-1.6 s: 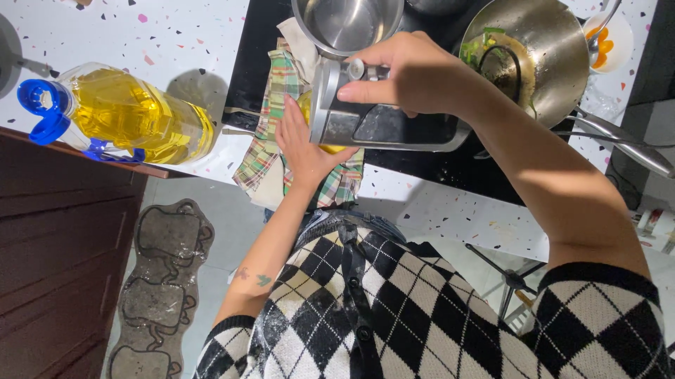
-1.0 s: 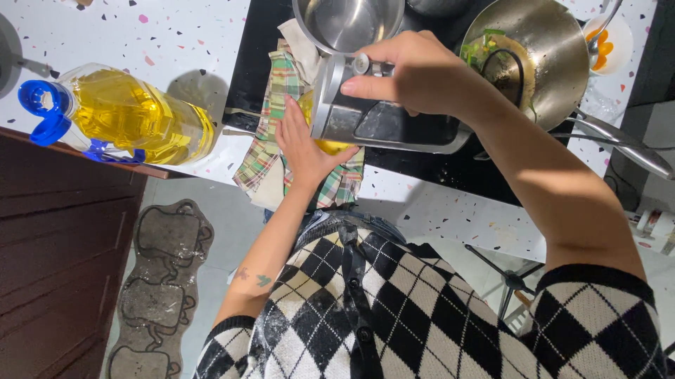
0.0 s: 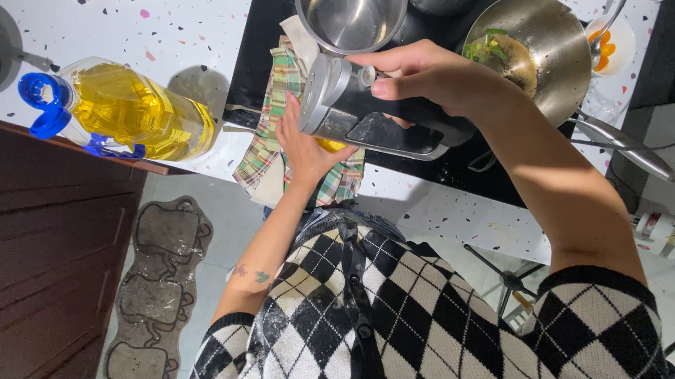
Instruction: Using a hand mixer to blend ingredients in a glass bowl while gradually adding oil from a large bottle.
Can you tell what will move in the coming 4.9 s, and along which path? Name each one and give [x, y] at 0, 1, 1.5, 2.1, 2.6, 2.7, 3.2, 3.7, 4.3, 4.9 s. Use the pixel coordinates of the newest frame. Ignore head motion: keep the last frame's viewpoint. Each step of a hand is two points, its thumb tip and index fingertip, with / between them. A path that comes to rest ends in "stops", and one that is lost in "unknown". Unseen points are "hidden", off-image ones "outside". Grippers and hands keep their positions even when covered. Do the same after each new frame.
black and silver hand mixer: [382, 111] [400, 122] [399, 127] [398, 132] stops
large oil bottle with blue cap: [129, 112] [129, 112] [129, 112] [123, 116] [161, 131] [185, 143] [241, 176] [244, 170] [250, 165] [260, 161]
left hand: [356, 149]/[294, 97] [356, 151]/[290, 101] [236, 151]/[187, 141] [81, 153]/[101, 144] [106, 148]/[110, 158] [136, 149]/[136, 159] [232, 176]/[228, 186] [242, 168]/[231, 179] [248, 166]/[238, 173] [237, 165]/[230, 178]
right hand: [376, 91]/[348, 64] [413, 130]/[395, 75] [421, 141]/[410, 84] [426, 150]/[418, 100] [429, 152]/[419, 101] [430, 152]/[418, 102] [425, 156]/[417, 106] [422, 162]/[414, 111] [419, 165]/[414, 114] [423, 158]/[415, 106]

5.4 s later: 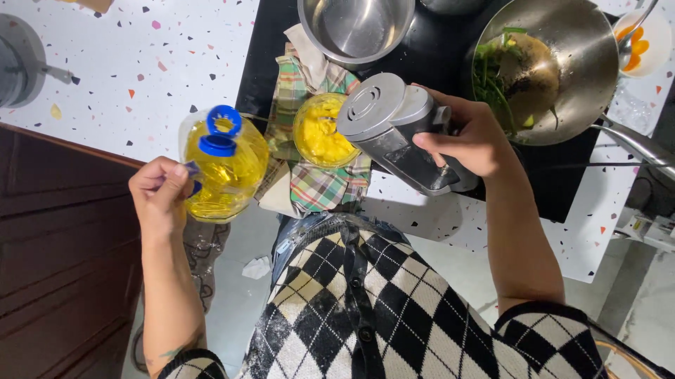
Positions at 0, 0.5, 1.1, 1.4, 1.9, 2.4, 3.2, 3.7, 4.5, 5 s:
black and silver hand mixer: [404, 133] [385, 121] [356, 117] [343, 118] [341, 118] [343, 121] [349, 121] [353, 125] [373, 118] [378, 129]
large oil bottle with blue cap: [223, 165] [127, 128] [112, 124] stops
left hand: [188, 168]/[188, 181] [87, 157]/[101, 167] [141, 164]/[107, 172] [347, 166]/[286, 116] [354, 160]/[311, 120] [353, 160]/[316, 122] [354, 160]/[318, 125] [354, 160]/[317, 117] [357, 161]/[292, 114] [357, 160]/[292, 113]
right hand: [420, 143]/[411, 91] [385, 117]/[384, 70] [327, 108]/[329, 61] [308, 107]/[316, 62] [297, 103]/[312, 66] [296, 107]/[308, 78] [305, 109]/[313, 77] [309, 111]/[310, 91] [332, 108]/[337, 66] [335, 127]/[335, 90]

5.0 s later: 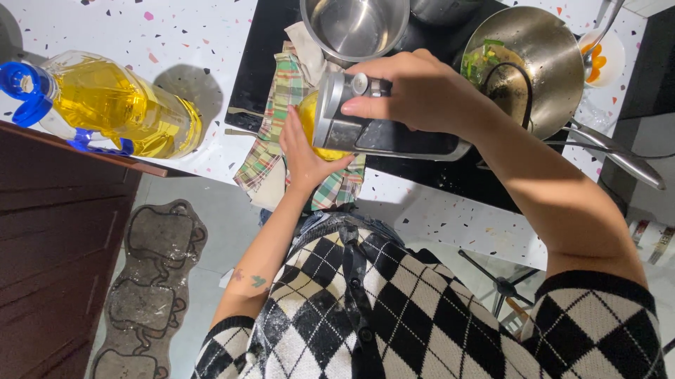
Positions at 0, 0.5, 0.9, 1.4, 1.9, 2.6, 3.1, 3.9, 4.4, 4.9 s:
black and silver hand mixer: [387, 117] [384, 120] [366, 113] [370, 110] [370, 109] [386, 122] [386, 121] [373, 112] [376, 116] [376, 118]
left hand: [352, 158]/[290, 109] [353, 159]/[295, 108] [351, 158]/[307, 110] [352, 158]/[300, 108] [352, 158]/[300, 108] [351, 160]/[293, 108] stops
right hand: [348, 113]/[344, 81] [347, 115]/[337, 88] [336, 106]/[332, 70] [341, 102]/[342, 67] [345, 96]/[336, 67] [357, 115]/[348, 85] [359, 113]/[346, 84] [355, 100]/[344, 69] [359, 102]/[347, 69] [359, 108]/[347, 78]

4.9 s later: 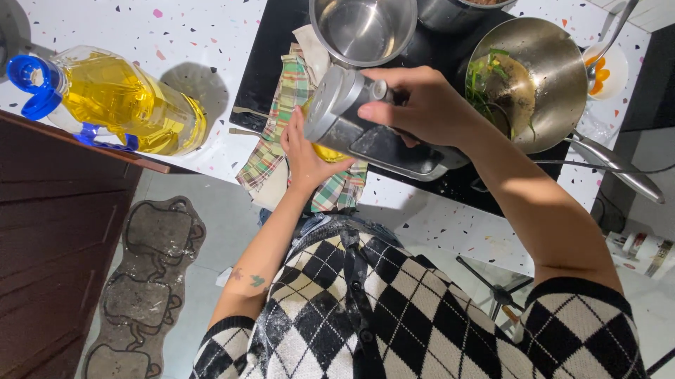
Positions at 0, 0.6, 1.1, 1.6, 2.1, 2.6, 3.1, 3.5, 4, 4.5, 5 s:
black and silver hand mixer: [382, 123] [393, 130] [394, 129] [397, 128] [398, 127] [396, 127] [396, 127] [385, 126] [387, 127] [389, 106] [385, 128]
right hand: [366, 112]/[354, 82] [374, 121]/[364, 87] [375, 122]/[366, 87] [375, 119]/[366, 85] [378, 118]/[370, 85] [375, 120]/[365, 86] [375, 121]/[362, 87] [368, 120]/[356, 84] [371, 120]/[358, 87] [378, 76]/[374, 74] [369, 121]/[355, 89]

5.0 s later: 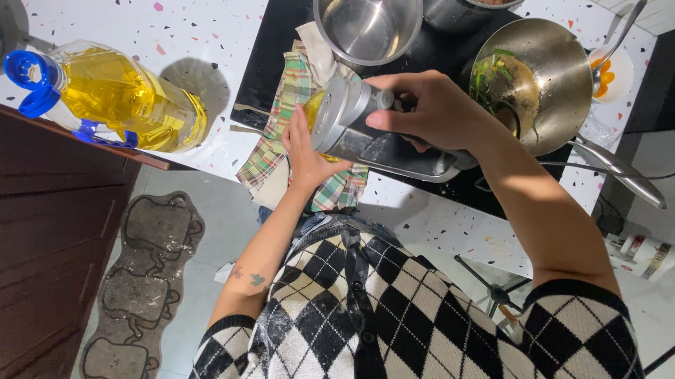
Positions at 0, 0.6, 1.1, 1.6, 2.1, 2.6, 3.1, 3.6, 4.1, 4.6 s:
black and silver hand mixer: [389, 128] [395, 131] [399, 134] [395, 118] [394, 116] [400, 128] [400, 111] [393, 119] [404, 114] [389, 113]
right hand: [373, 121]/[359, 88] [379, 124]/[365, 91] [385, 126]/[374, 92] [391, 94]/[380, 79] [389, 90]/[378, 73] [391, 111]/[377, 85] [397, 83]/[389, 64] [388, 96]/[374, 79] [395, 92]/[389, 69] [381, 87]/[377, 86]

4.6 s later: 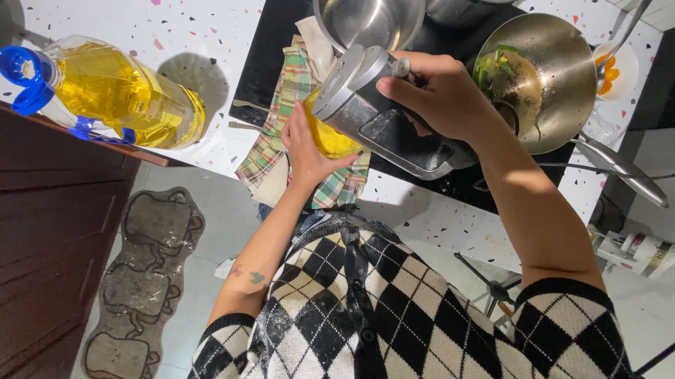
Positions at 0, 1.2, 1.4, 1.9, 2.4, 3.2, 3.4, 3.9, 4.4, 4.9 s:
black and silver hand mixer: [390, 112] [392, 109] [392, 109] [398, 120] [401, 105] [387, 130] [401, 110] [407, 108] [405, 110] [397, 127]
right hand: [383, 86]/[378, 84] [383, 78]/[380, 72] [385, 79]/[382, 80] [385, 96]/[382, 88] [389, 78]/[389, 54] [366, 125]/[358, 86] [383, 89]/[384, 67] [392, 84]/[393, 64] [389, 95]/[386, 65] [373, 120]/[368, 83]

